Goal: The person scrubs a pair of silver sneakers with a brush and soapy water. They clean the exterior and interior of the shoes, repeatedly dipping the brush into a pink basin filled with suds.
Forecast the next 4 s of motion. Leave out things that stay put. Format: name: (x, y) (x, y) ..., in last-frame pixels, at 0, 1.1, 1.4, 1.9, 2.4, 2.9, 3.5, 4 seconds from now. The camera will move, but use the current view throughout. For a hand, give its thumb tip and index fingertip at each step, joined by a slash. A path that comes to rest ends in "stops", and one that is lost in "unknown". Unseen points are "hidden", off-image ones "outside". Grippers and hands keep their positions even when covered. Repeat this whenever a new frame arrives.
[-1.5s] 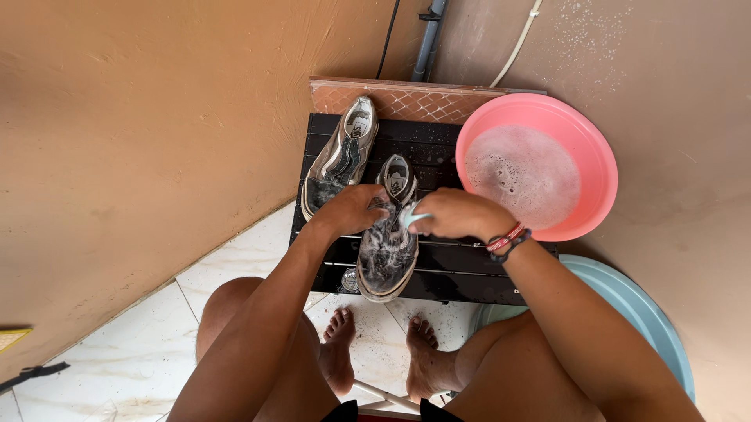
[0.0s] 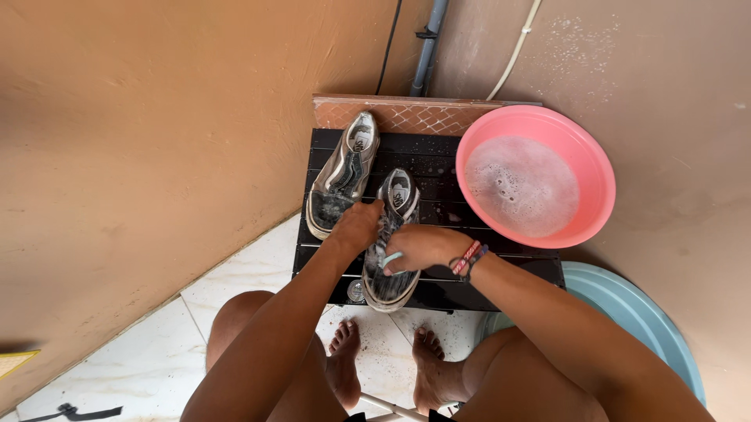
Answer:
light blue scrub brush: (388, 260) (390, 264) (403, 254) (400, 275) (412, 226) (416, 203) (402, 182) (401, 185)
left hand: (372, 225)/(380, 202) (373, 221)/(381, 205) (375, 221)/(381, 204) (376, 220)/(380, 204) (378, 216)/(386, 202) (373, 284)/(380, 287) (391, 301)/(385, 297) (381, 257)/(370, 228)
right hand: (384, 272)/(396, 268) (380, 278)/(398, 280) (392, 267)/(410, 269) (399, 293)/(413, 290) (404, 241)/(420, 240) (409, 209)/(427, 217) (405, 200)/(394, 187) (407, 208)/(391, 183)

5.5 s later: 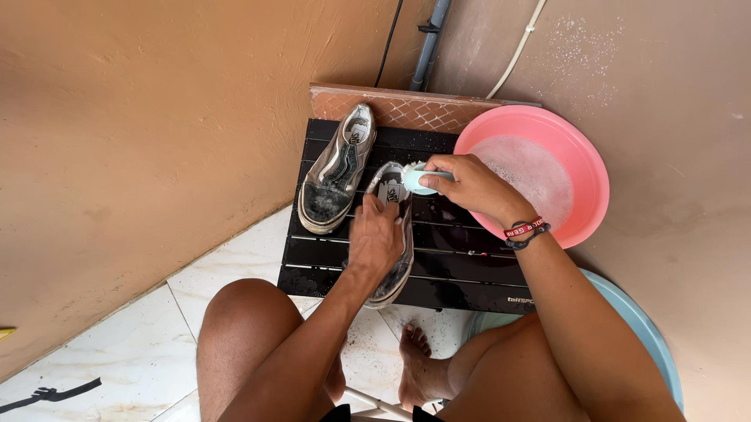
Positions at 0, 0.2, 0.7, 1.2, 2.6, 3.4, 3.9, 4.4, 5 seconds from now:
light blue scrub brush: (421, 179) (421, 181) (429, 207) (447, 233) (422, 213) (415, 206) (390, 241) (383, 240) (390, 208)
left hand: (399, 224)/(394, 222) (389, 218)/(385, 218) (386, 228)/(379, 228) (364, 237)/(365, 230) (385, 227)/(383, 223) (391, 262)/(391, 235) (410, 321)/(400, 273) (403, 317)/(409, 280) (414, 317)/(409, 280)
right hand: (425, 179)/(427, 185) (424, 179)/(428, 187) (418, 176)/(417, 185) (426, 221)/(419, 222) (402, 193)/(404, 190) (413, 209)/(419, 212) (384, 259)/(394, 248) (383, 258)/(385, 249) (383, 222)/(388, 212)

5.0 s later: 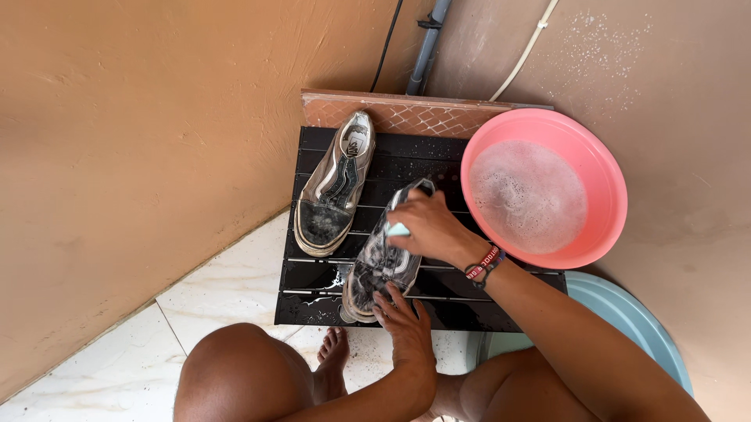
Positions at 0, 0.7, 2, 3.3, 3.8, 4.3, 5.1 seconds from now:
light blue scrub brush: (397, 231) (386, 269) (397, 222) (395, 226) (383, 246) (393, 276) (379, 293)
left hand: (423, 340)/(416, 300) (433, 360)/(416, 302) (423, 354)/(417, 300) (432, 358)/(416, 300) (428, 375)/(422, 305) (364, 236)/(364, 220) (362, 244)/(358, 244)
right hand: (389, 246)/(394, 235) (384, 286)/(401, 270) (391, 236)/(400, 227) (391, 239)/(393, 229) (377, 258)/(389, 251) (380, 285)/(383, 274) (373, 311)/(375, 300)

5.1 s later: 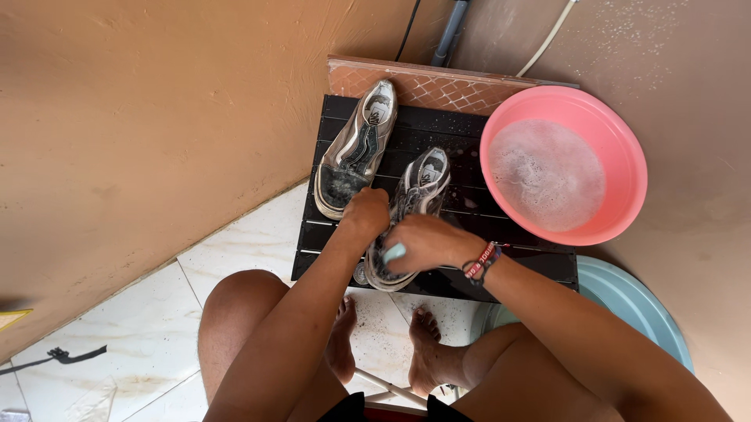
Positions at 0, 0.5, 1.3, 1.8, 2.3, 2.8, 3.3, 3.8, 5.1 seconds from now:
light blue scrub brush: (393, 253) (392, 273) (402, 246) (389, 275) (386, 247) (380, 251) (403, 253) (417, 238) (440, 197)
left hand: (377, 213)/(373, 213) (378, 215)/(373, 215) (378, 212)/(374, 212) (376, 213)/(375, 213) (369, 207)/(370, 209) (372, 218)/(371, 215) (374, 219)/(369, 217) (373, 215)/(371, 214) (398, 190)/(417, 163)
right hand: (386, 268)/(389, 260) (391, 286)/(384, 280) (398, 263)/(395, 252) (382, 290)/(386, 285) (376, 261)/(381, 253) (369, 265)/(372, 254) (392, 273)/(396, 266) (412, 256)/(413, 250) (430, 210)/(447, 208)

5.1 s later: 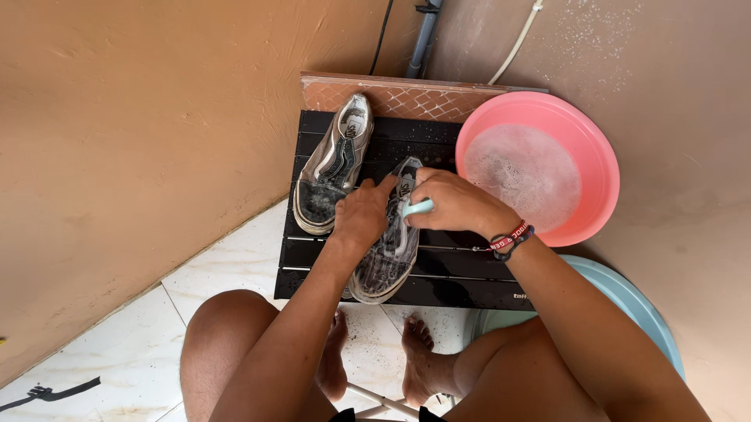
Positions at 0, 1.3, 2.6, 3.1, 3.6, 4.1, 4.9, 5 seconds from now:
light blue scrub brush: (417, 209) (457, 234) (457, 236) (455, 236) (474, 204) (507, 191) (498, 180) (497, 181)
left hand: (376, 203)/(394, 175) (393, 188)/(375, 189) (405, 240)/(368, 208) (390, 280)/(393, 256) (404, 278)/(408, 246) (416, 287)/(407, 249) (419, 286)/(413, 243) (418, 285)/(411, 244)
right hand: (407, 222)/(425, 219) (425, 228)/(428, 229) (429, 231)/(424, 228) (424, 226)/(424, 224) (452, 189)/(452, 173) (502, 186)/(504, 185) (490, 180)/(496, 183) (490, 182)/(501, 190)

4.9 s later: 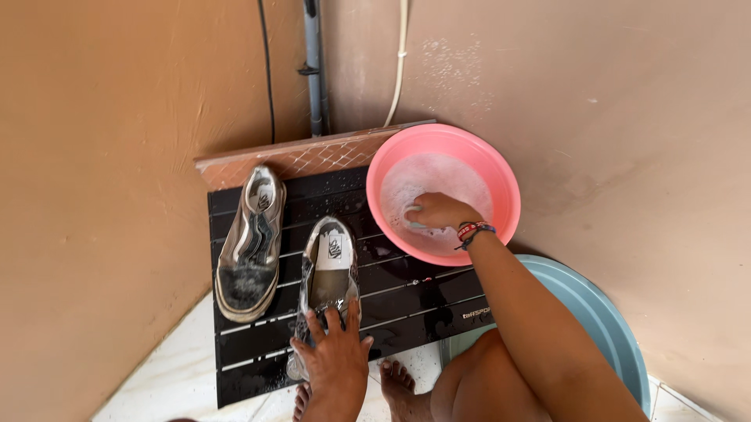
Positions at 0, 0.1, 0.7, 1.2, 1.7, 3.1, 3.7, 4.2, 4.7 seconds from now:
light blue scrub brush: (414, 213) (413, 215) (410, 211) (410, 209) (424, 197) (462, 199) (423, 204) (382, 210) (328, 284)
left hand: (369, 341)/(351, 298) (369, 340)/(351, 300) (376, 337)/(352, 293) (376, 337)/(354, 293) (374, 339)/(354, 294) (382, 341)/(356, 297) (381, 341)/(356, 296) (381, 343)/(356, 297) (389, 357)/(346, 305)
right hand: (406, 216)/(415, 215) (406, 219)/(420, 222) (404, 222)/(413, 223) (403, 219)/(417, 218) (407, 195)/(422, 180) (435, 191)/(461, 194) (446, 201)/(461, 201) (379, 204)/(394, 216) (337, 288)/(349, 282)

